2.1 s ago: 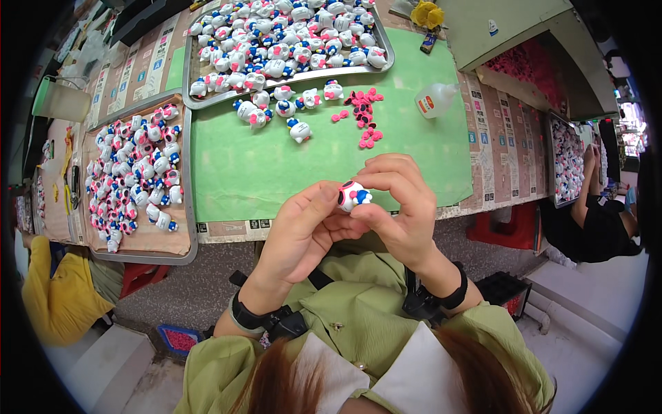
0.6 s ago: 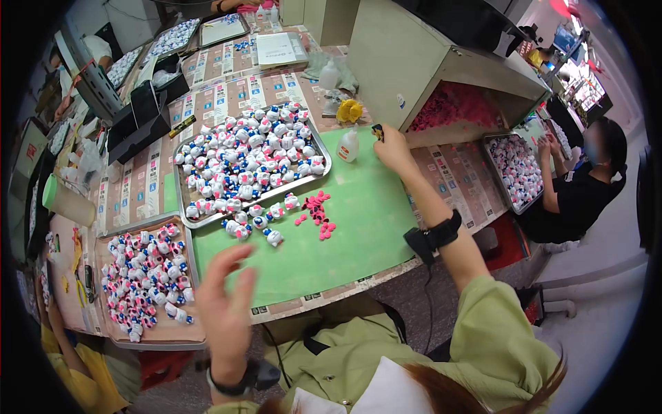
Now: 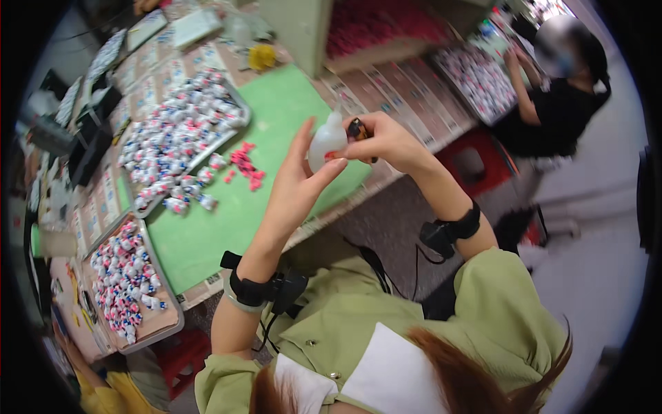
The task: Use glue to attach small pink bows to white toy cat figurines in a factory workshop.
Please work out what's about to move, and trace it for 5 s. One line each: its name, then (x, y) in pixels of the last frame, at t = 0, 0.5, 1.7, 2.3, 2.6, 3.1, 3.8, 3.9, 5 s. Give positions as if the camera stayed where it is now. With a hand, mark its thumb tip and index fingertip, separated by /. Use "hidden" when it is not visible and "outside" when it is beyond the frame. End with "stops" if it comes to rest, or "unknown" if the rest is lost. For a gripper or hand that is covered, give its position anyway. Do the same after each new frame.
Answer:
translucent glue bottle with red label: (328, 143) (371, 237) (360, 238) (361, 238) (361, 239) (361, 239) (361, 239) (361, 239) (368, 235)
blue and yellow lighter: (359, 132) (400, 218) (363, 210) (364, 211) (364, 211) (364, 211) (363, 211) (364, 211) (427, 175)
left hand: (337, 159)/(325, 132) (375, 244)/(372, 234) (367, 241)/(365, 239) (367, 242)/(366, 239) (368, 242)/(366, 239) (368, 242)/(366, 238) (367, 241)/(366, 239) (367, 241)/(366, 239) (374, 246)/(372, 239)
right hand: (344, 152)/(347, 146) (391, 223)/(390, 216) (363, 205)/(360, 209) (364, 203)/(361, 208) (364, 203)/(361, 210) (364, 203)/(361, 212) (363, 203)/(362, 213) (363, 203)/(361, 213) (431, 186)/(423, 169)

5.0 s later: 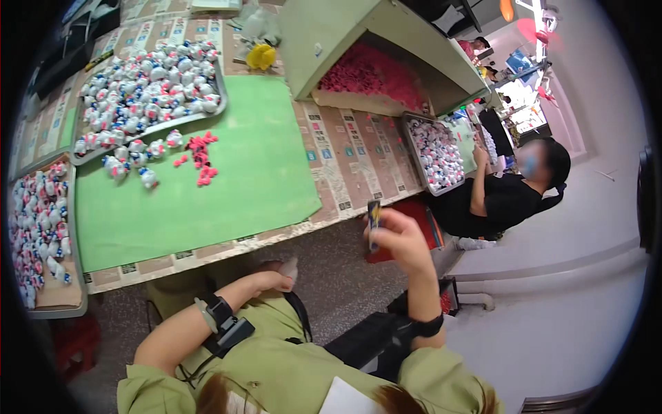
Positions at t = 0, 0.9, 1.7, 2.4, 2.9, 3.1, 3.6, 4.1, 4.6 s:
translucent glue bottle with red label: (289, 271) (256, 193) (297, 41) (280, 39) (282, 90) (260, 132) (220, 186) (214, 194) (218, 196)
blue and yellow lighter: (373, 224) (258, 87) stops
white toy cat figurine: (148, 177) (148, 177) (148, 177) (148, 177) (144, 180) (142, 181) (162, 211) stops
left hand: (292, 283)/(290, 276) (269, 207)/(258, 183) (124, 237)/(121, 222) (125, 234)/(124, 220) (149, 193)/(150, 175) (143, 186)/(141, 167) (164, 222)/(160, 194) (163, 225)/(158, 197) (161, 225)/(154, 196)
right hand: (372, 235)/(366, 218) (281, 149)/(269, 136) (289, 42)/(303, 41) (277, 35)/(294, 33) (292, 94)/(289, 91) (272, 136)/(264, 129) (221, 207)/(240, 170) (213, 214)/(238, 178) (218, 213)/(241, 181)

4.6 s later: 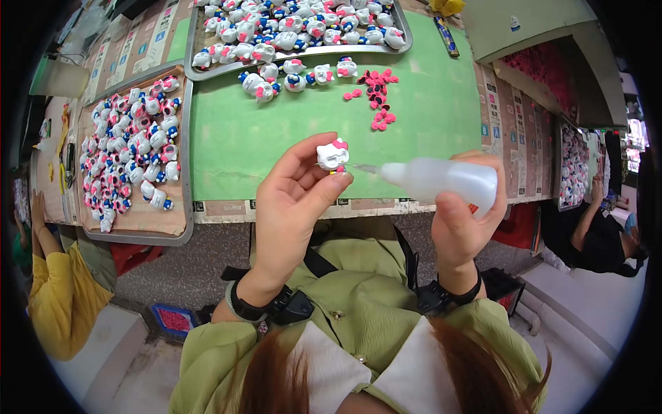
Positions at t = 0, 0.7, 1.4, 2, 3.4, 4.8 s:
translucent glue bottle with red label: (445, 183) (455, 178) (451, 99) stops
white toy cat figurine: (333, 157) (333, 158) (304, 146) (367, 168) (356, 177) (352, 174)
small pink and black bow piece: hidden hidden hidden (362, 142) (365, 174) (362, 170)
left hand: (338, 177)/(330, 136) (339, 177)/(332, 135) (308, 159)/(305, 130) (369, 185)/(372, 152) (355, 194)/(356, 162) (350, 192)/(348, 159)
right hand: (432, 197)/(462, 167) (438, 193)/(470, 164) (454, 109)/(476, 101) (378, 147)/(377, 136) (376, 188)/(373, 169) (364, 200)/(365, 158)

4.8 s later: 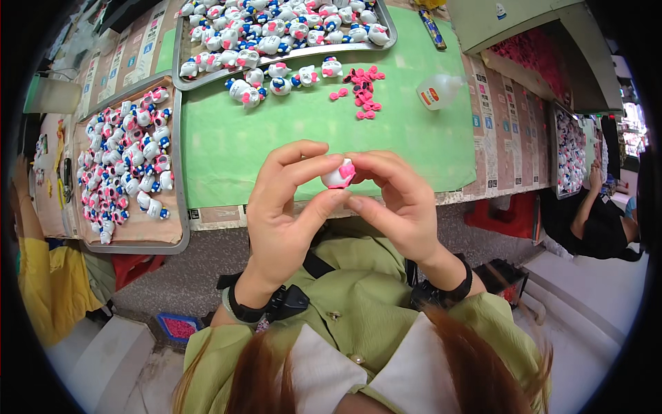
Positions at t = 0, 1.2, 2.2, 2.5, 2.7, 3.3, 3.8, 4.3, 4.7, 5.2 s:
translucent glue bottle with red label: (439, 92) (439, 92) (425, 169) (428, 180) (427, 179) (438, 180) (436, 181) (454, 98) (441, 91) (441, 91)
white toy cat figurine: (338, 174) (147, 140) hidden hidden hidden hidden hidden hidden hidden hidden
white toy cat figurine: (251, 97) (251, 97) (306, 143) (312, 150) (316, 152) (313, 154) (314, 157) (275, 151) (284, 147) (349, 168)
small pink and black bow piece: (348, 170) hidden hidden hidden hidden hidden hidden hidden hidden (354, 137)
left hand: (337, 192)/(333, 159) (162, 121)/(147, 110) (309, 158)/(302, 121) (315, 172)/(307, 131) (319, 174)/(310, 132) (315, 176)/(306, 135) (313, 179)/(307, 137) (277, 174)/(262, 129) (287, 165)/(279, 131) (344, 188)/(348, 152)
right hand: (353, 199)/(350, 157) (469, 127)/(505, 111) (403, 194)/(438, 148) (397, 208)/(440, 161) (397, 206)/(438, 161) (409, 206)/(448, 163) (406, 207)/(443, 163) (446, 110)/(469, 101) (390, 135)/(398, 126) (361, 144)/(357, 136)

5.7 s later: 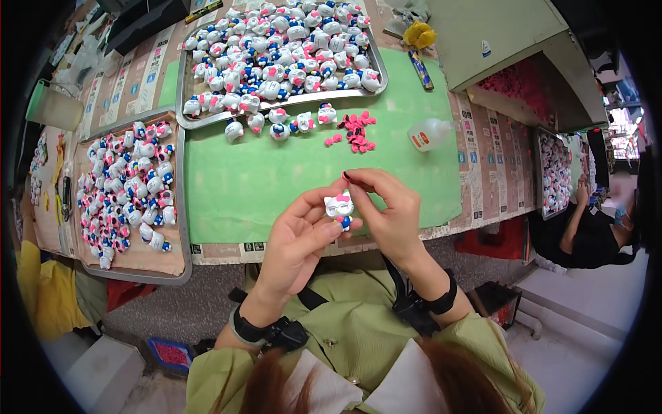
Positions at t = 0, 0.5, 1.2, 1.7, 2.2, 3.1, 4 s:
white toy cat figurine: (339, 208) (329, 202) (332, 210) (337, 226) (332, 210) (333, 220) hidden
small pink and black bow piece: (345, 178) (333, 203) (341, 209) (343, 225) (325, 210) (325, 214) hidden
left hand: (336, 225)/(340, 190) (333, 218)/(330, 185) (331, 225)/(331, 198) (335, 240)/(332, 217) (314, 213)/(329, 186) (320, 224)/(335, 201) (239, 140)/(234, 128)
right hand: (357, 187)/(354, 175) (357, 214)/(345, 199) (350, 218)/(341, 198) (351, 234)/(347, 217) (338, 236)/(342, 200) (345, 240)/(339, 215) (419, 135)/(431, 115)

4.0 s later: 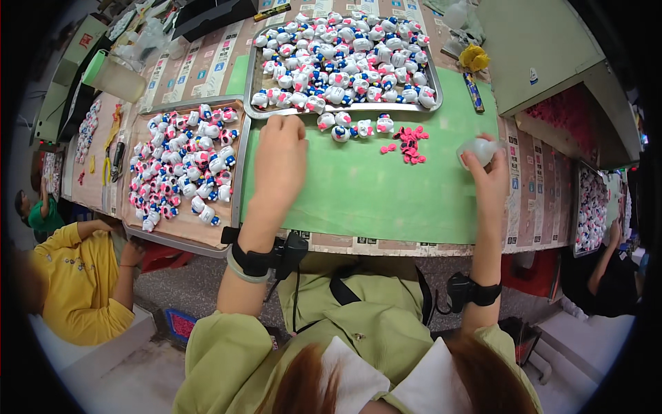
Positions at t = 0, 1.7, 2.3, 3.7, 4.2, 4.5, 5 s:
translucent glue bottle with red label: (477, 153) (454, 153) (454, 151) (452, 152) (452, 151) (465, 159) (444, 177)
white toy cat figurine: hidden (347, 201) (350, 195) (347, 193) (345, 197) (347, 201) (363, 199)
left hand: (301, 136)/(297, 125) (340, 205)/(342, 181) (338, 204)/(340, 179) (337, 202)/(341, 177) (336, 204)/(338, 177) (338, 205)/(339, 178) (349, 201)/(349, 173)
right hand: (466, 155)/(479, 137) (445, 154)/(460, 145) (445, 155)/(459, 145) (443, 155)/(458, 146) (444, 155)/(458, 146) (457, 165)/(468, 153) (440, 189)/(438, 158)

